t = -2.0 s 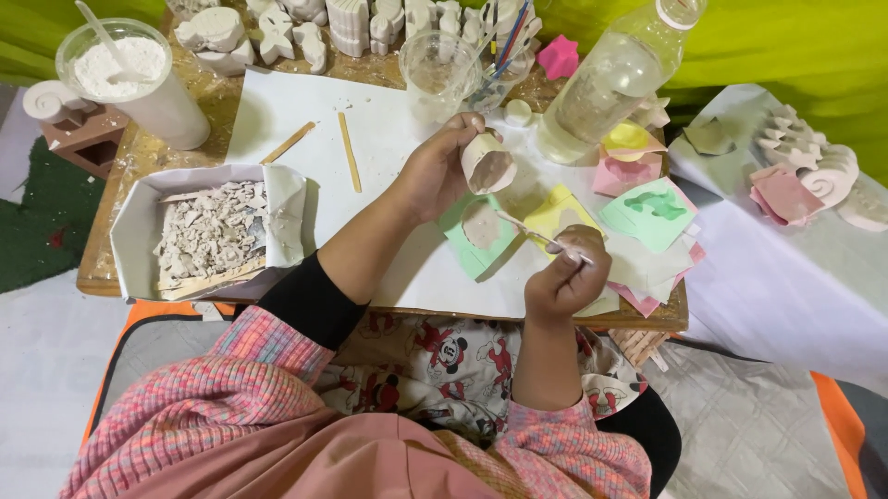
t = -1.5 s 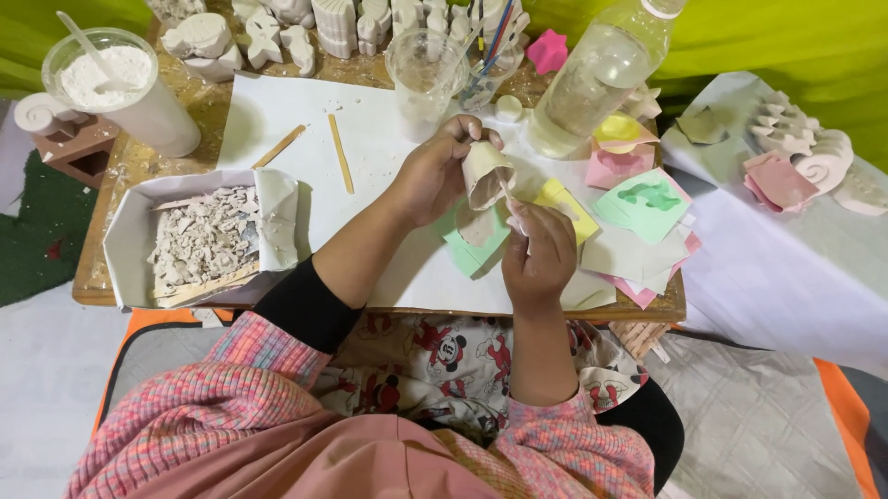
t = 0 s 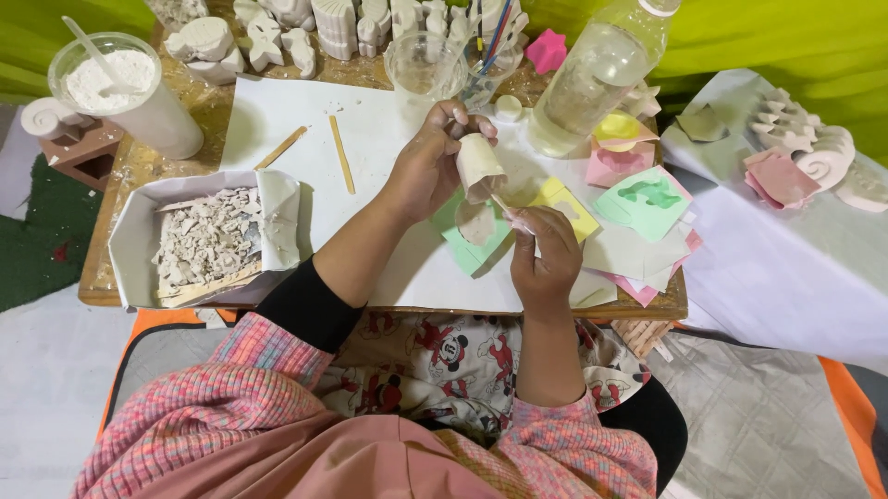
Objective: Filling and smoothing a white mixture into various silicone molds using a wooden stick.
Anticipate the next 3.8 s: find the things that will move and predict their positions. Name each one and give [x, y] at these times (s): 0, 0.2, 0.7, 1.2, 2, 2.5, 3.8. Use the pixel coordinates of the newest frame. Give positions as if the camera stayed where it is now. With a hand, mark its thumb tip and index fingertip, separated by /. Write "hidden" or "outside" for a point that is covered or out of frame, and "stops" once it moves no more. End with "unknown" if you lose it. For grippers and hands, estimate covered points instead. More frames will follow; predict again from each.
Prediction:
small plastic mixing cup: [480, 168] [485, 170] [486, 177] [490, 183] [485, 174] [489, 183] [479, 165]
plaster-coated wooden stick: [512, 213] [510, 213] [512, 218] [507, 226] [527, 231] [529, 232] [507, 225]
left hand: [456, 150]/[462, 120] [461, 154]/[474, 129] [468, 162]/[484, 138] [472, 169]/[489, 144] [463, 161]/[475, 133] [470, 168]/[482, 143] [454, 148]/[462, 120]
right hand: [522, 222]/[512, 217] [517, 220]/[506, 216] [517, 219]/[505, 215] [513, 234]/[500, 226] [555, 240]/[544, 239] [542, 238]/[531, 235] [538, 239]/[526, 234]

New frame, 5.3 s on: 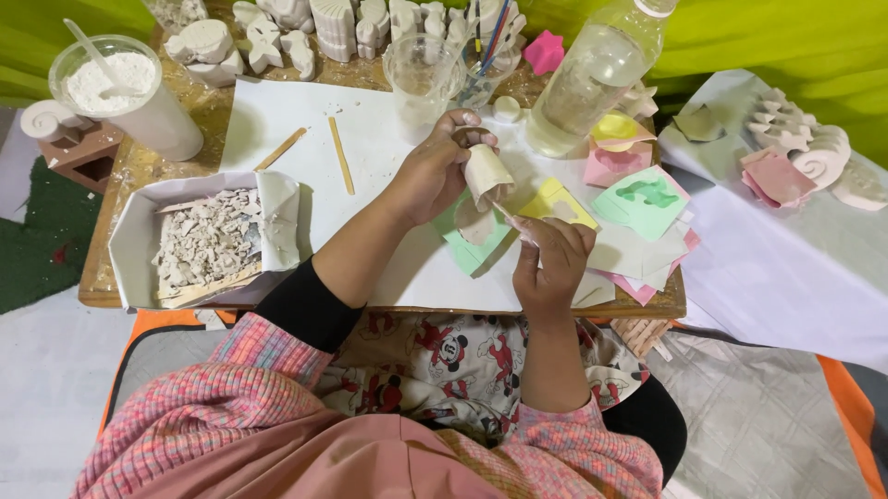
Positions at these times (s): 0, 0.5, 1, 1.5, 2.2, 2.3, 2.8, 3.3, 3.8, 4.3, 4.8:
plaster-coated wooden stick: [512, 222] [513, 223] [492, 228] [511, 235] [527, 235] [523, 233] [512, 236] [508, 231] [503, 225] [505, 230] [508, 231]
left hand: [463, 157]/[474, 120] [465, 158]/[477, 120] [472, 165]/[484, 132] [474, 171]/[490, 141] [473, 172]/[493, 148] [471, 169]/[491, 144] [463, 159]/[479, 132] [454, 148]/[463, 115] [448, 146]/[457, 114] stops
right hand: [529, 230]/[516, 223] [529, 233]/[512, 223] [501, 246]/[484, 237] [524, 242]/[504, 235] [545, 238]/[528, 238] [546, 240]/[530, 239] [535, 243]/[522, 244] [529, 243]/[517, 239] [529, 241]/[518, 236] [530, 243]/[521, 241] [541, 247]/[529, 246]

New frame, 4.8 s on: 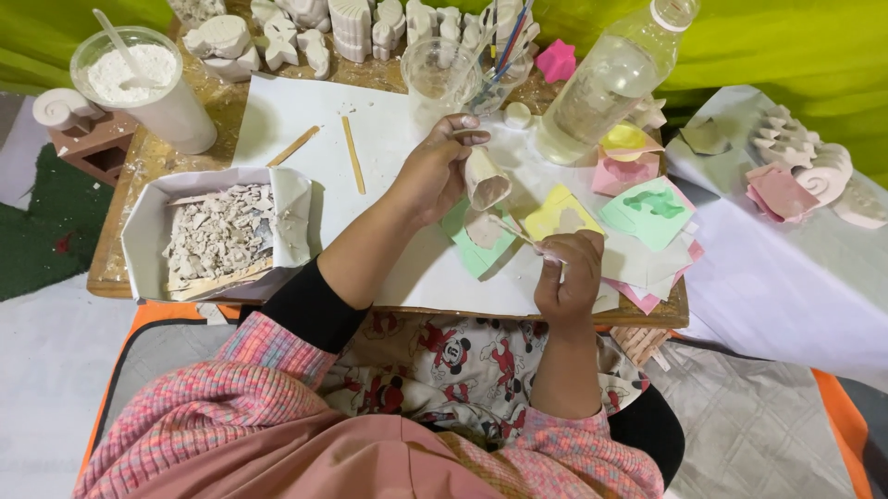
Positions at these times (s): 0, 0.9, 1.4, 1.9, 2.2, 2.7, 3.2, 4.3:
small plastic mixing cup: [486, 179] [497, 194] [499, 188] [500, 184] [498, 177] [494, 178] [501, 185] [492, 156]
plaster-coated wooden stick: [520, 236] [525, 235] [532, 239] [531, 238] [524, 237] [522, 235] [542, 225] [566, 233]
left hand: [462, 153]/[472, 124] [479, 173]/[496, 135] [478, 167]/[494, 127] [480, 164]/[493, 127] [477, 158]/[489, 123] [473, 157]/[485, 120] [476, 164]/[488, 126] [496, 179]/[490, 146]
right hand: [552, 252]/[540, 251] [538, 242]/[522, 236] [552, 248]/[536, 245] [558, 247]/[540, 245] [543, 243]/[529, 241] [541, 247]/[531, 245] [561, 244]/[549, 237] [557, 236]/[572, 215]

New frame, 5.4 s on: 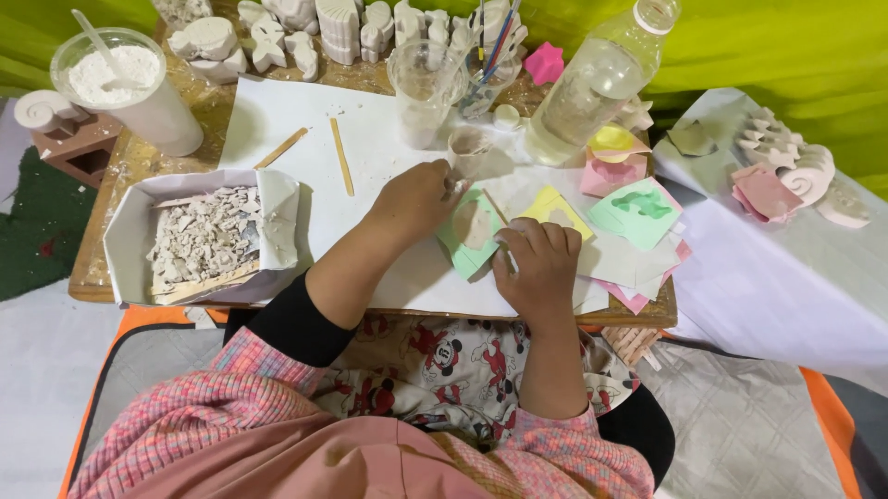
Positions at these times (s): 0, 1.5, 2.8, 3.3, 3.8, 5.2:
green silicone mold with rounded cavity: [472, 233] [480, 228] [477, 231] [483, 229] [490, 226] [492, 226]
small white paper sheet: [629, 262] [629, 262] [629, 262] [648, 259] [650, 261] [598, 231]
left hand: [460, 189]/[447, 186] [458, 194]/[460, 193] [449, 200]/[455, 197] [463, 192]/[466, 195] [476, 185]/[481, 192] [463, 202]/[486, 195]
right hand: [505, 244]/[498, 235] [518, 240]/[512, 243] [591, 248]/[602, 238] [593, 271]/[638, 273] [643, 275]/[677, 268] [566, 271]/[582, 277]

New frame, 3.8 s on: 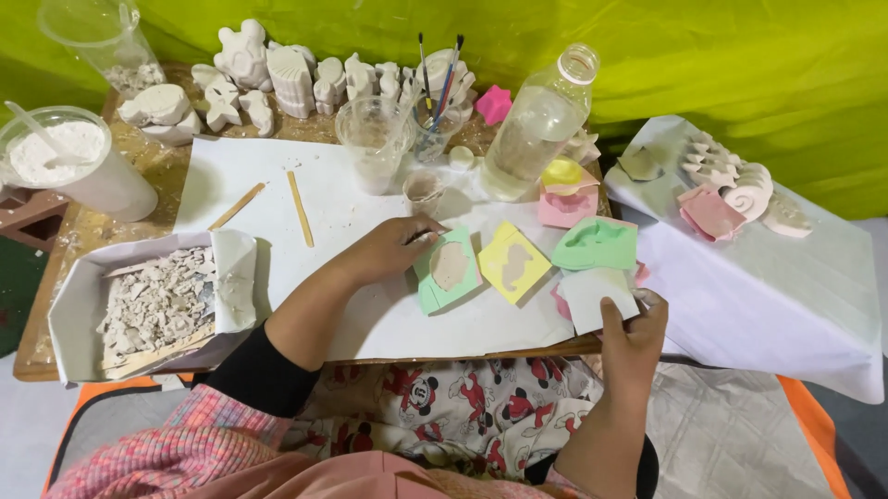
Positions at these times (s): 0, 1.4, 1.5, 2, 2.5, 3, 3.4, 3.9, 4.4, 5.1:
small white paper sheet: [598, 298] [525, 287] [489, 328] [526, 302] [532, 282] [535, 280] [508, 298] [498, 300] [523, 263] [493, 283]
left hand: [432, 229]/[440, 233] [423, 244]/[447, 235] [428, 244]/[450, 234] [430, 245]/[447, 235] [426, 239]/[446, 232] [423, 240]/[441, 232] [421, 244]/[444, 235] [419, 242]/[443, 239] [423, 237]/[445, 235] [426, 239]/[446, 238]
right hand: [605, 302]/[636, 293] [526, 307]/[541, 313] [493, 335]/[509, 338] [522, 312]/[539, 325] [528, 301]/[544, 313] [535, 300]/[546, 310] [516, 317]/[532, 325] [505, 317]/[524, 329] [523, 300]/[541, 308] [504, 319]/[522, 314]

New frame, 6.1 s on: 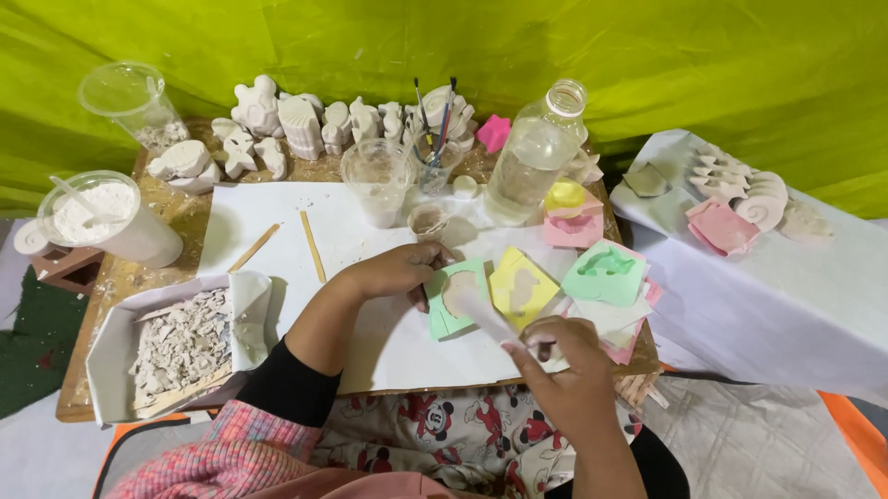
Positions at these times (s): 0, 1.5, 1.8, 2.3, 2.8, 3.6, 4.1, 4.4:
small white paper sheet: [488, 316] [518, 311] [498, 328] [487, 339] [527, 311] [472, 355] [529, 317] [529, 312]
right hand: [509, 351]/[523, 350] [528, 333]/[545, 344] [511, 342]/[530, 351] [496, 362]/[515, 370] [531, 336]/[550, 348] [490, 366]/[510, 376] [536, 348]/[554, 357] [537, 340]/[556, 349]

